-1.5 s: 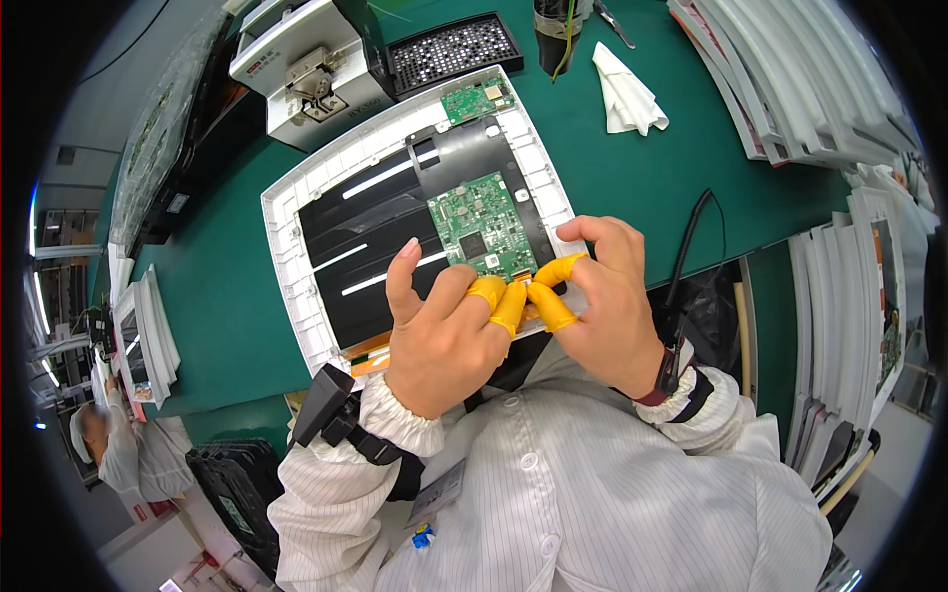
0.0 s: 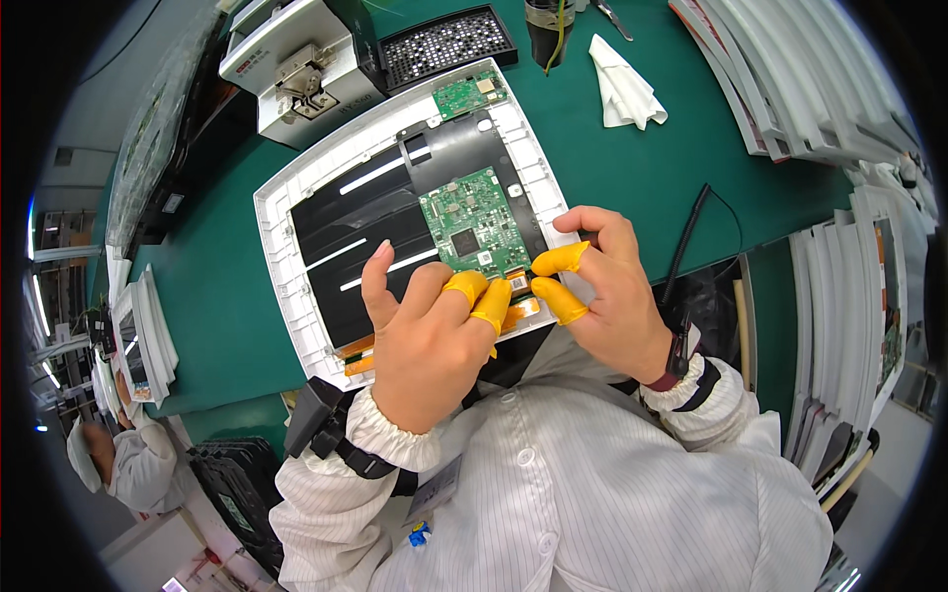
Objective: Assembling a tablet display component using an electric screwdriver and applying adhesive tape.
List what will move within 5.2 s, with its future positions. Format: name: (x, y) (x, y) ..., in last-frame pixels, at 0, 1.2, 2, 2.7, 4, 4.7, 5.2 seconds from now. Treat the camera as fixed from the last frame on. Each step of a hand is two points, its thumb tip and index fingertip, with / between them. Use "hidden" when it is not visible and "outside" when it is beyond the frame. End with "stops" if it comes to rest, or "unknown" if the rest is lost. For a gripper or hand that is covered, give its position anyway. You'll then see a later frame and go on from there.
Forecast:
orange flex cable with white labels: (517, 281) (519, 280) (515, 276) (519, 275) (518, 277) (523, 280) (493, 288)
left hand: (484, 312)/(491, 296) (491, 308)/(489, 304) (488, 319)/(487, 312) (488, 323)/(478, 322) (488, 315)/(492, 303) (480, 314)/(493, 291) (445, 322)/(447, 296)
right hand: (552, 290)/(549, 268) (542, 294)/(549, 276) (544, 285)/(552, 272) (557, 307)/(561, 290) (548, 289)/(544, 264) (547, 294)/(540, 256) (543, 304)/(536, 269)

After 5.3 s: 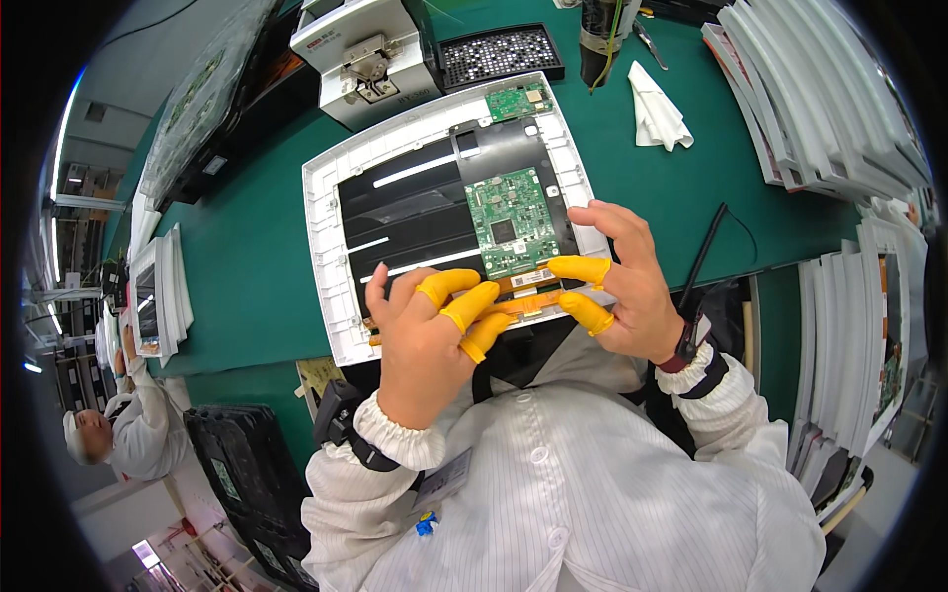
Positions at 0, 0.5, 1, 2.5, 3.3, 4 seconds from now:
left hand: (489, 317)/(486, 289) (495, 302)/(501, 283) (509, 297)/(509, 278) (509, 300)/(510, 291) (505, 301)/(502, 296) (502, 302)/(501, 299)

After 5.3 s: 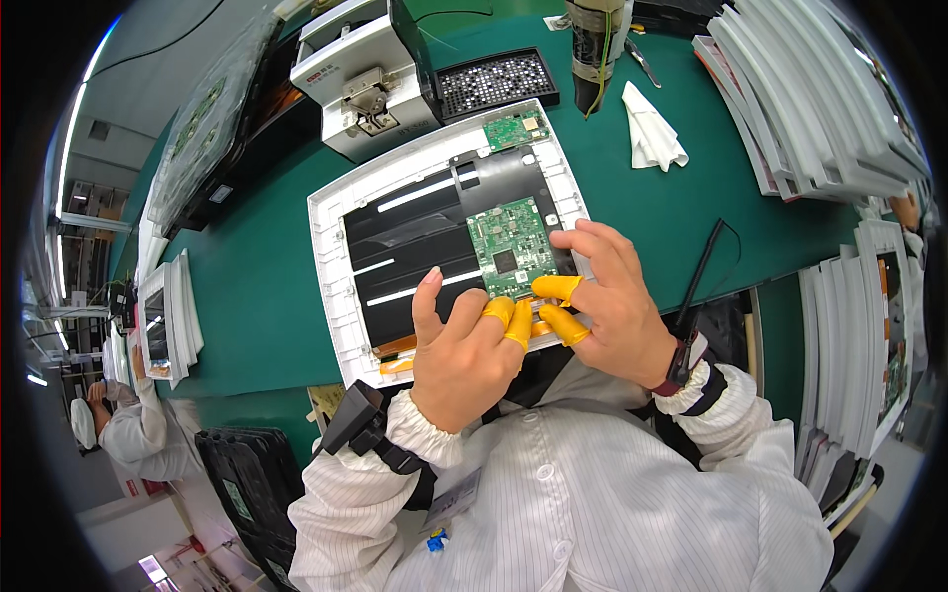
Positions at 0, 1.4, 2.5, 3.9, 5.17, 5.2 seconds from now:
plain bright orange flex cable: (539, 329) (539, 329) (522, 332) (512, 336) (503, 316) (503, 316)
left hand: (511, 330)/(513, 318) (507, 325)/(502, 323) (477, 354)/(473, 338) (477, 350)/(473, 327) (489, 323)/(487, 308) (490, 324)/(487, 307)
right hand: (558, 311)/(558, 292) (575, 305)/(567, 292) (596, 297)/(589, 276) (565, 346)/(561, 326) (542, 318)/(549, 311) (543, 319)/(549, 311)

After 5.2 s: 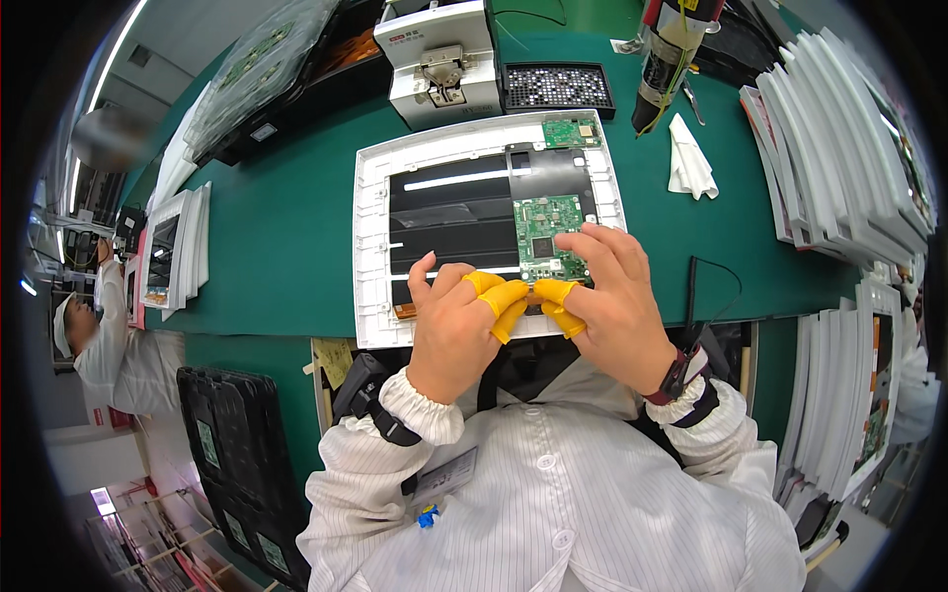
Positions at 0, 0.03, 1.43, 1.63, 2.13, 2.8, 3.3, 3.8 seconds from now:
left hand: (512, 306)/(514, 290) (513, 307)/(515, 290) (516, 309)/(518, 294) (509, 312)/(515, 300) (499, 320)/(504, 310) (498, 321)/(499, 314) (499, 318)/(512, 304) (499, 318)/(504, 312)

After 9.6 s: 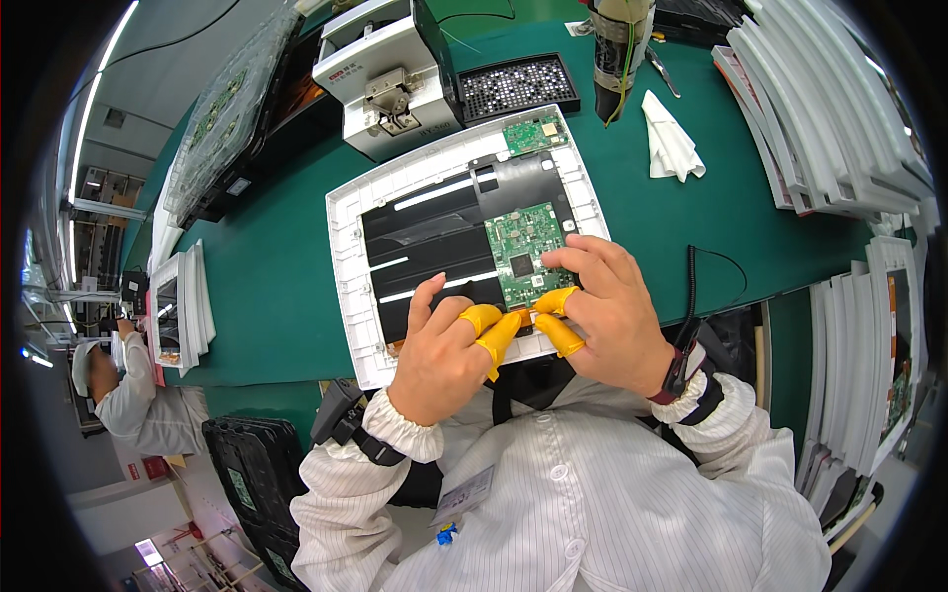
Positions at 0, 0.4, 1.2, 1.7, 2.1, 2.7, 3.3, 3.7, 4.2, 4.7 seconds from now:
left hand: (492, 349)/(486, 347) (493, 345)/(488, 342) (497, 341)/(499, 330) (510, 332)/(510, 316) (511, 334)/(510, 321) (491, 337)/(498, 326) (493, 348)/(500, 330) (489, 353)/(488, 344) (486, 360)/(480, 354) (489, 353)/(502, 326)

